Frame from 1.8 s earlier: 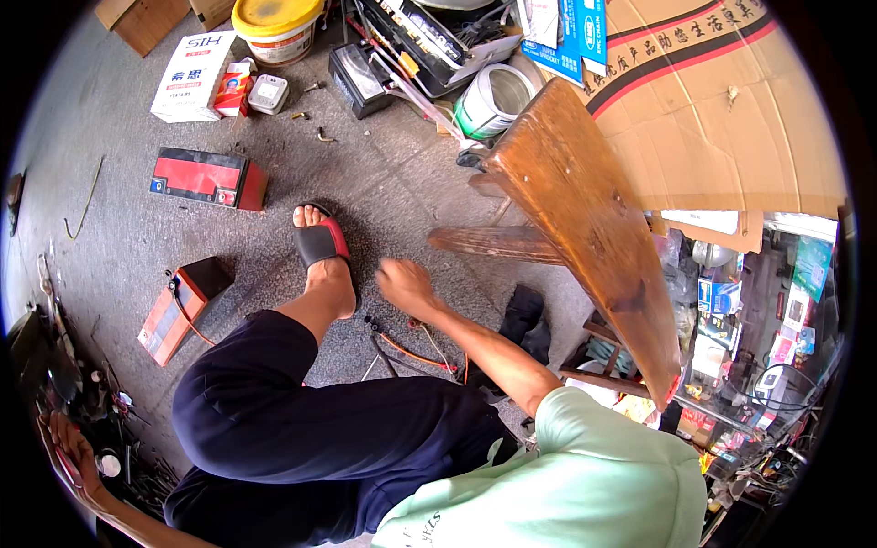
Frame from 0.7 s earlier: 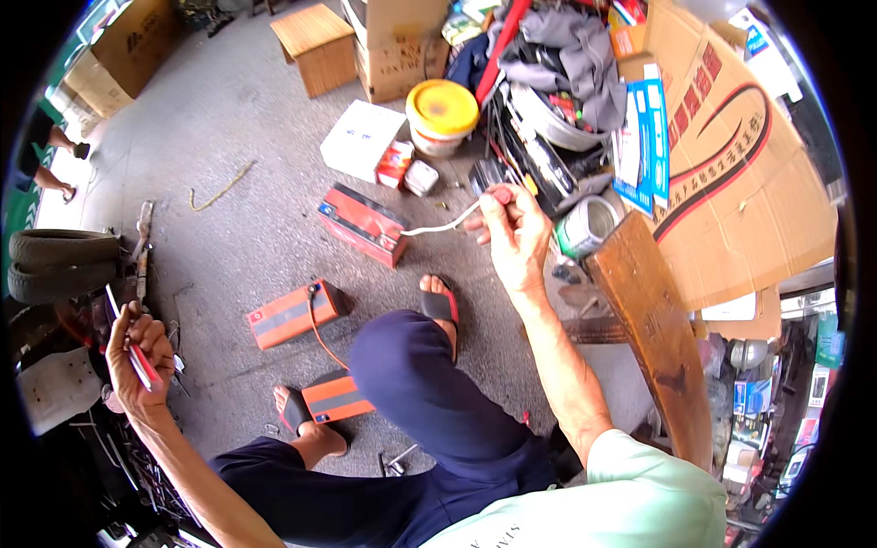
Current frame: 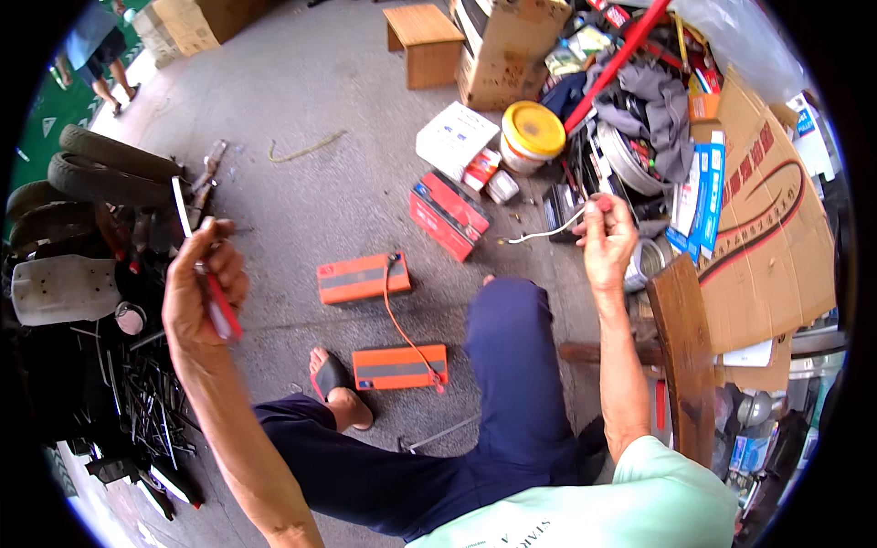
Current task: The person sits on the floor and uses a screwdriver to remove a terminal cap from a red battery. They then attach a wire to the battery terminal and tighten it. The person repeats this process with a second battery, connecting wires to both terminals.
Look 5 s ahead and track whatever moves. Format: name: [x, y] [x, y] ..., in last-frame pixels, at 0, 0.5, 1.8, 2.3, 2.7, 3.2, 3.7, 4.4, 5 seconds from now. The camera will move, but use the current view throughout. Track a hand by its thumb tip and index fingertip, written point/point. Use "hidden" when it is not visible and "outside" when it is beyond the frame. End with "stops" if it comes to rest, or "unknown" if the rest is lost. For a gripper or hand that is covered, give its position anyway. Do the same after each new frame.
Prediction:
red-handled screwdriver: [204, 271] [162, 288] [233, 273] [264, 275] [239, 266] [221, 280] [275, 275] [320, 240] [396, 115]
white wire with red terminal cap: [554, 230] [552, 404] hidden hidden hidden hidden hidden hidden hidden
orange wire with red and black terminal caps: [499, 431] [499, 431] [408, 109] [322, 186] [329, 185] [333, 207] [318, 244] [318, 307] [335, 290]
left hand: [200, 224]/[226, 229] [168, 254]/[185, 248] [236, 229]/[255, 238] [267, 220]/[284, 211] [228, 214]/[261, 211] [212, 232]/[239, 234] [266, 223]/[291, 237] [307, 201]/[314, 264] [288, 208]/[297, 273]
right hand: [584, 205]/[584, 201] [506, 396]/[506, 392] [508, 102]/[493, 116] [435, 149]/[418, 163] [430, 161]/[420, 184] [421, 179]/[414, 194] [352, 306]/[365, 283] [371, 248]/[362, 273] [460, 185]/[416, 199]

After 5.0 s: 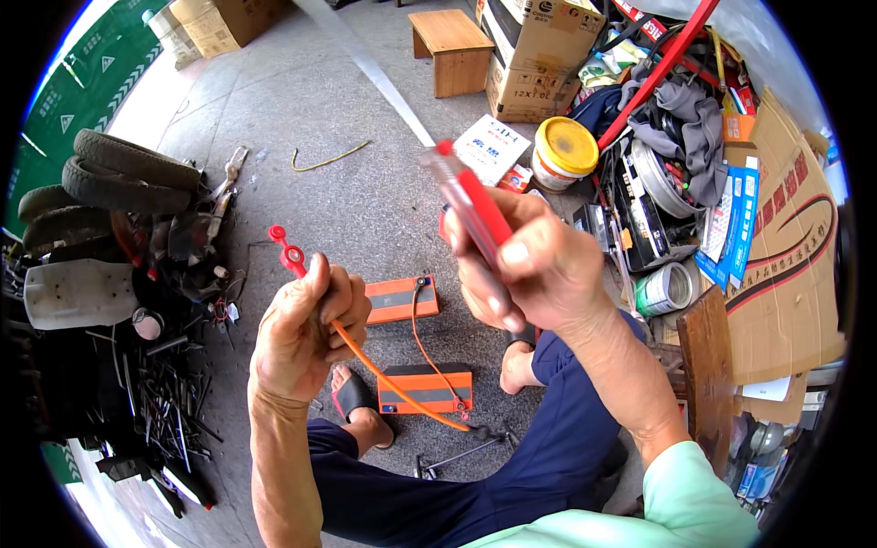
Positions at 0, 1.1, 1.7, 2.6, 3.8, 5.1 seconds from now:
red-handled screwdriver: [438, 158] [436, 204] [369, 288] [437, 209] [418, 233] [406, 253]
orange wire with red and black terminal caps: [373, 370] [360, 336] [361, 355] [370, 343] [400, 269] [391, 279]
left hand: [314, 254]/[325, 324] [353, 269]/[373, 300] [316, 260]/[337, 288] [366, 278]/[378, 260] [400, 293]/[401, 263] [392, 301]/[390, 276]
right hand: [511, 246]/[460, 257] [418, 244]/[427, 250] [382, 310]/[383, 277] [418, 252]/[420, 251] [415, 268]/[419, 255] [407, 284]/[412, 271]

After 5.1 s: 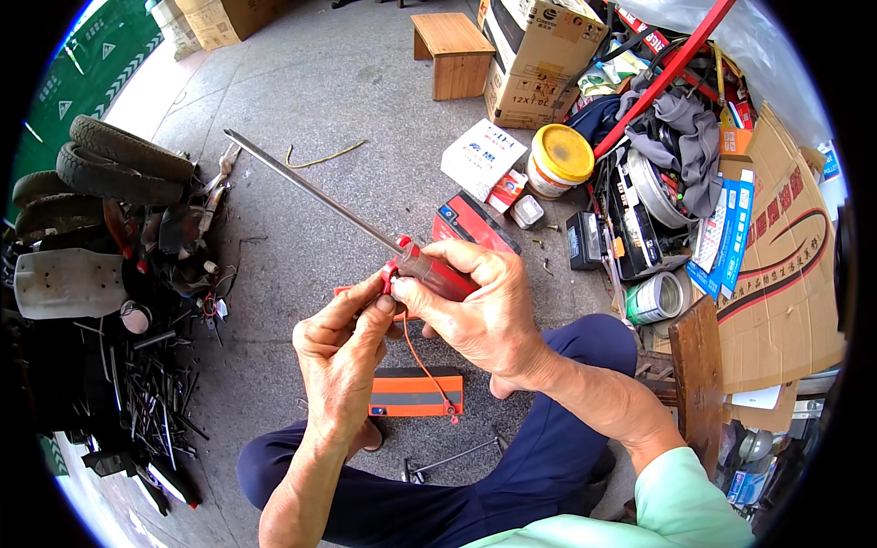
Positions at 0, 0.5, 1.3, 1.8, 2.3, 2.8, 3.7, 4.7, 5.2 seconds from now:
red-handled screwdriver: [404, 253] [412, 250] [426, 286] [437, 284] hidden hidden hidden hidden hidden
orange wire with red and black terminal caps: [388, 279] [387, 278] [296, 334] [267, 243] [358, 301] [295, 385] [294, 376] [287, 364] [287, 349]
left hand: [388, 301]/[387, 277] [384, 300]/[386, 281] [264, 262]/[273, 251] [271, 261]/[271, 250] [353, 305]/[358, 303] [340, 299]/[346, 300] [337, 292]/[340, 305] [339, 304]/[334, 317] [324, 303]/[310, 317]
right hand: [405, 285]/[410, 272] [400, 282]/[418, 290] [443, 301]/[444, 272] [453, 295]/[459, 272] [380, 295]/[385, 280] [328, 260]/[331, 251] [329, 260]/[328, 245] [319, 266]/[323, 242] [324, 260]/[332, 253]

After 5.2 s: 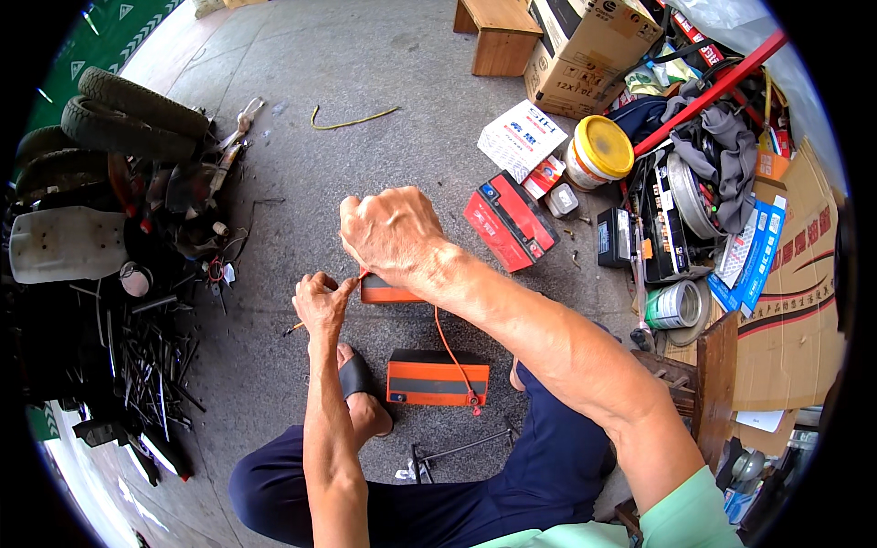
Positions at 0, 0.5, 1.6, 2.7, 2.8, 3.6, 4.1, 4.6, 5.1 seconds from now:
orange wire with red and black terminal caps: [300, 323] [320, 298] [323, 217] [372, 171] [372, 171] [370, 180] [385, 176] [382, 187] [383, 180]
left hand: [345, 275]/[328, 290] [334, 284]/[332, 288] [369, 255]/[362, 242] [371, 248]/[380, 250] [371, 249]/[380, 251] [379, 264]/[380, 257] [375, 266]/[373, 264] [378, 267]/[379, 270] [376, 262]/[375, 264]
right hand: [360, 230]/[370, 223] [352, 238]/[357, 224] [352, 239]/[360, 214] [342, 229]/[354, 215] [341, 230]/[353, 215] [348, 235]/[355, 215] [338, 231]/[356, 218] [358, 238]/[365, 217] [351, 234]/[359, 213]

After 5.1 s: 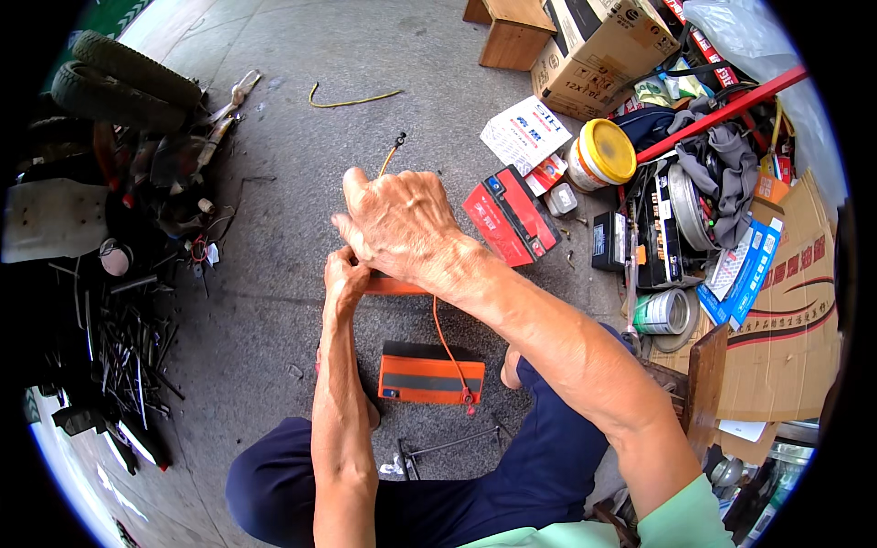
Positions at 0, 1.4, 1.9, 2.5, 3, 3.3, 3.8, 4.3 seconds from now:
red-handled screwdriver: hidden hidden hidden hidden hidden hidden [528, 315] [547, 338]
orange wire with red and black terminal caps: [385, 164] [372, 157] [370, 157] [372, 158] [379, 138] [364, 197] [357, 197] [402, 210]
orange battery with grey stripe: [393, 285] [393, 285] [393, 285] [393, 285] [393, 285] [393, 285] [426, 265] [449, 294]
left hand: [373, 250]/[371, 251] [370, 257]/[363, 249] [369, 257]/[359, 250] [369, 254]/[364, 251] [371, 255]/[359, 252] [368, 258]/[359, 263] [364, 265]/[357, 283] [397, 284]/[384, 301]
right hand: [356, 219]/[367, 198] [365, 209]/[376, 187] [362, 214]/[368, 192] [353, 223]/[349, 194] [367, 192]/[378, 170] [509, 193]/[509, 183] [443, 303]/[451, 247] [469, 333]/[478, 290]

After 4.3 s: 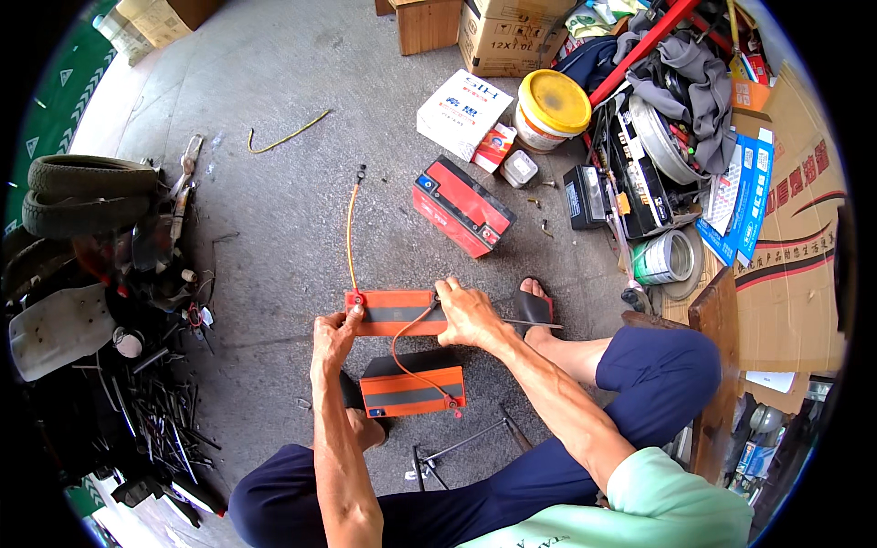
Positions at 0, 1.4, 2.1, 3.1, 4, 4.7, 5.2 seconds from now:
red-handled screwdriver: [529, 323] [635, 245] [648, 230] hidden [537, 212] [521, 192] [525, 228]
orange wire with red and black terminal caps: [348, 234] [368, 244] [378, 260] [380, 286] [431, 238] [397, 239] [394, 245]
orange battery with grey stripe: [397, 312] [416, 320] stops
left hand: [360, 307]/[357, 325] [390, 188]/[388, 191] [408, 199]/[409, 190] [389, 243]/[385, 233] [427, 241]/[428, 243] [380, 263]/[378, 261] [322, 266]/[354, 250]
right hand: [446, 336]/[445, 291] [598, 209]/[596, 193] [627, 188]/[628, 182] [399, 227]/[403, 232] [454, 218]/[453, 220] [432, 209]/[432, 210] [419, 219]/[427, 217]

